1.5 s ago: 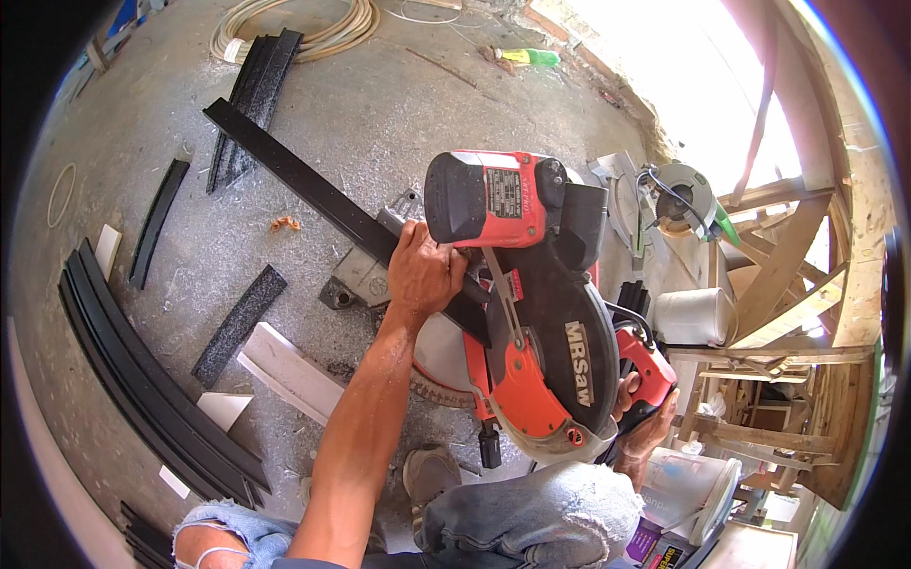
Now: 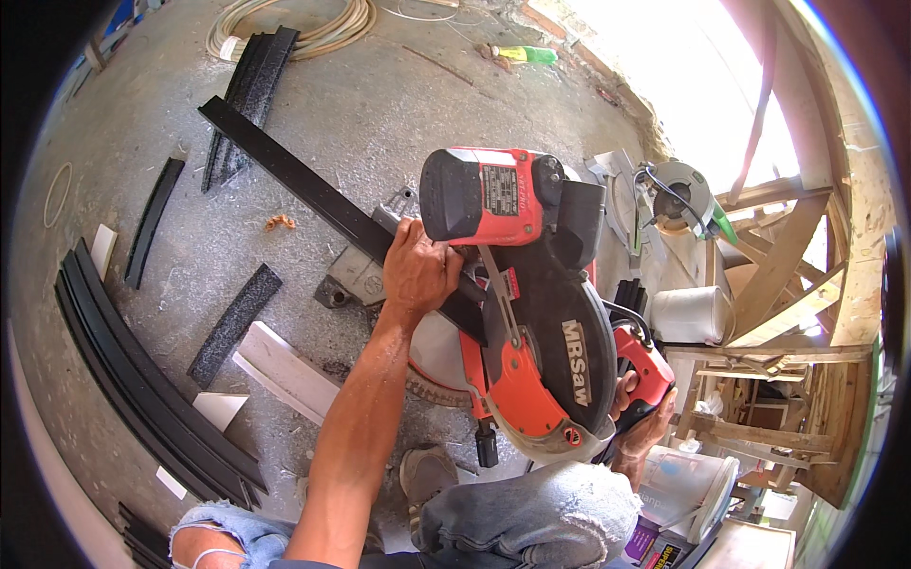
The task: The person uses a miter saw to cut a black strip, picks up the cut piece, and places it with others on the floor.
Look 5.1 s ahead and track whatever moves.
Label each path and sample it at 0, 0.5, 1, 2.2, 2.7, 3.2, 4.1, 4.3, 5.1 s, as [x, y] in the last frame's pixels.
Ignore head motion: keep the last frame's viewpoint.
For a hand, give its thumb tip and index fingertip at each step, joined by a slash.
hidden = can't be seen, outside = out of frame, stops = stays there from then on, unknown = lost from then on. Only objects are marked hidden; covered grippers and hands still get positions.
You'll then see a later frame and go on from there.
left hand: [451, 249]/[451, 237] [457, 249]/[448, 244] [454, 249]/[446, 246] [452, 249]/[447, 245] [455, 251]/[445, 248] [457, 250]/[446, 248] [455, 248]/[458, 235] [466, 248]/[455, 240] [433, 250]/[424, 226]
right hand: [683, 390]/[632, 384] [681, 392]/[630, 388] [683, 391]/[630, 387] [681, 394]/[628, 389] [679, 399]/[625, 387] [675, 398]/[624, 387] [664, 406]/[615, 393] [644, 408]/[615, 389] [610, 392]/[604, 388]

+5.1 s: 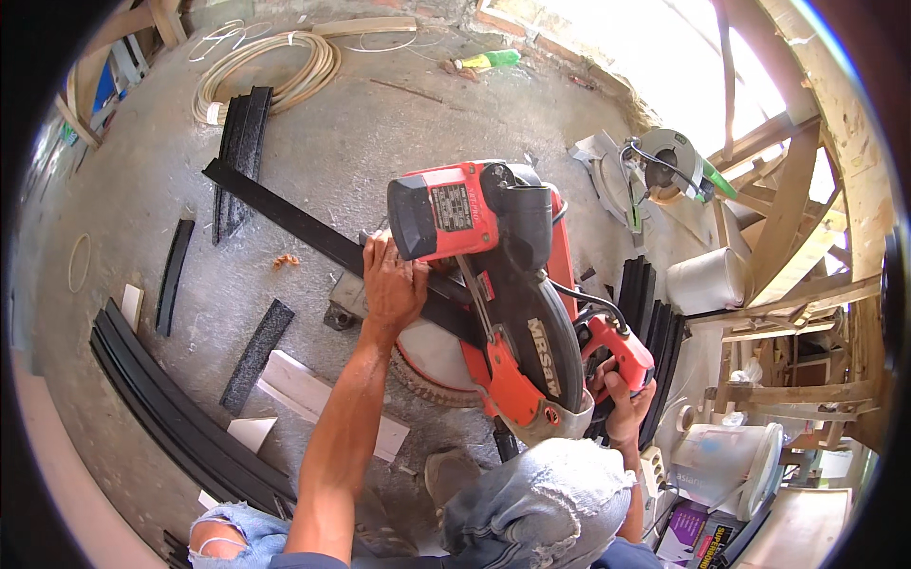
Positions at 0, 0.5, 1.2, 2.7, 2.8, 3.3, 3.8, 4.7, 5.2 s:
long black strip: [339, 249] [335, 252] [254, 254] [109, 325] [110, 324] [119, 312] [119, 293] [125, 294] [126, 296]
red and black miter saw: [501, 309] [496, 311] [496, 299] [485, 298] stops
left hand: [420, 263]/[409, 243] [338, 253]/[303, 244] [208, 204]/[222, 210] [57, 283]/[67, 256] [58, 282]/[69, 256] [59, 288]/[72, 262] [63, 279]/[79, 274] stops

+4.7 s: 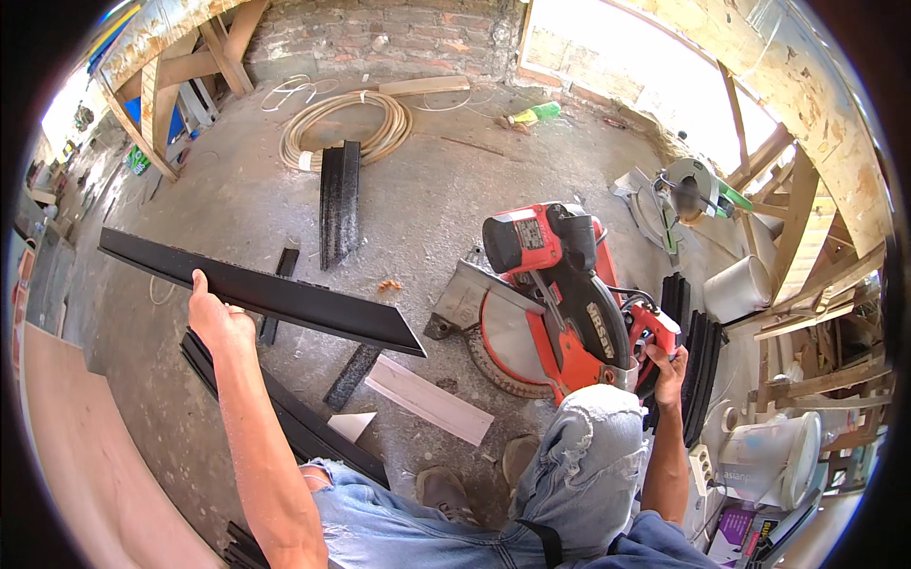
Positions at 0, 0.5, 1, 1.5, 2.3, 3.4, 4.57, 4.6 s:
red and black miter saw: [552, 303] [552, 303] [554, 301] [554, 300] [555, 300] [556, 300] [562, 287] [561, 285]
left hand: [194, 266]/[209, 264] [192, 267]/[207, 264] [197, 268]/[209, 266] [198, 267]/[212, 266] [199, 263]/[211, 262] [202, 257]/[207, 261] stops
right hand: [651, 345]/[648, 347] [651, 346]/[648, 346] [651, 346]/[648, 348] [650, 346]/[648, 348] [651, 346]/[649, 347] [651, 345]/[649, 347] [664, 221]/[665, 232] [662, 218]/[664, 228]

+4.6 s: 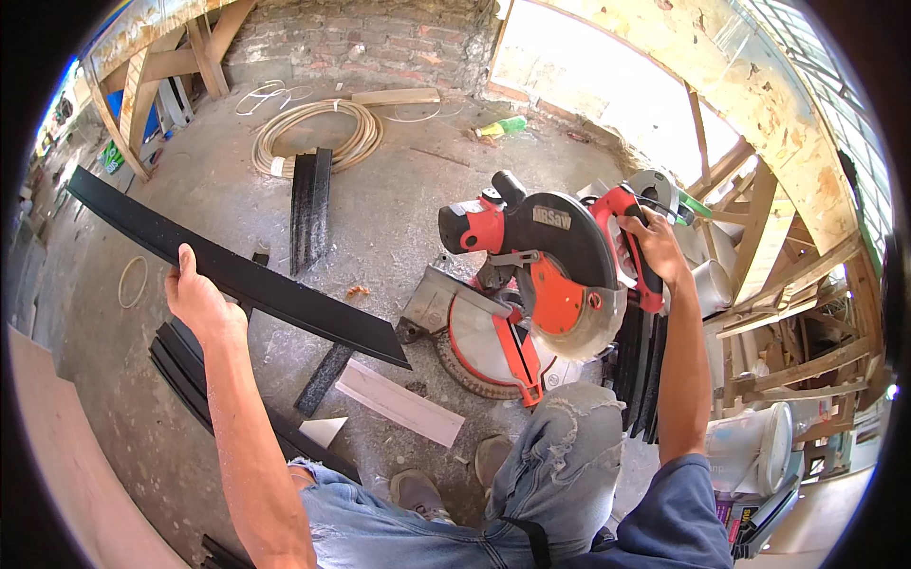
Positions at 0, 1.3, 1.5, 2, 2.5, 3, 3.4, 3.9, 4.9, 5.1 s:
long black strip: [236, 276] [216, 272] [200, 242] [202, 172] [279, 165] [293, 165] [288, 169] [284, 171] [206, 219] [130, 297]
left hand: [184, 243]/[187, 247] [177, 240]/[181, 244] [180, 226]/[181, 226] [212, 205]/[217, 198] [289, 200]/[280, 184] [305, 207]/[298, 189] [299, 203]/[291, 185] [291, 208]/[276, 188] [199, 211]/[184, 202] [92, 269]/[96, 268]
right hand: [625, 221]/[627, 231] [552, 347]/[554, 349] [616, 330]/[619, 328] [651, 287]/[641, 209] [328, 238]/[342, 198] [346, 257]/[352, 209] [377, 215]/[405, 191] [358, 235]/[356, 225] [389, 220]/[382, 230] [365, 263]/[376, 266]

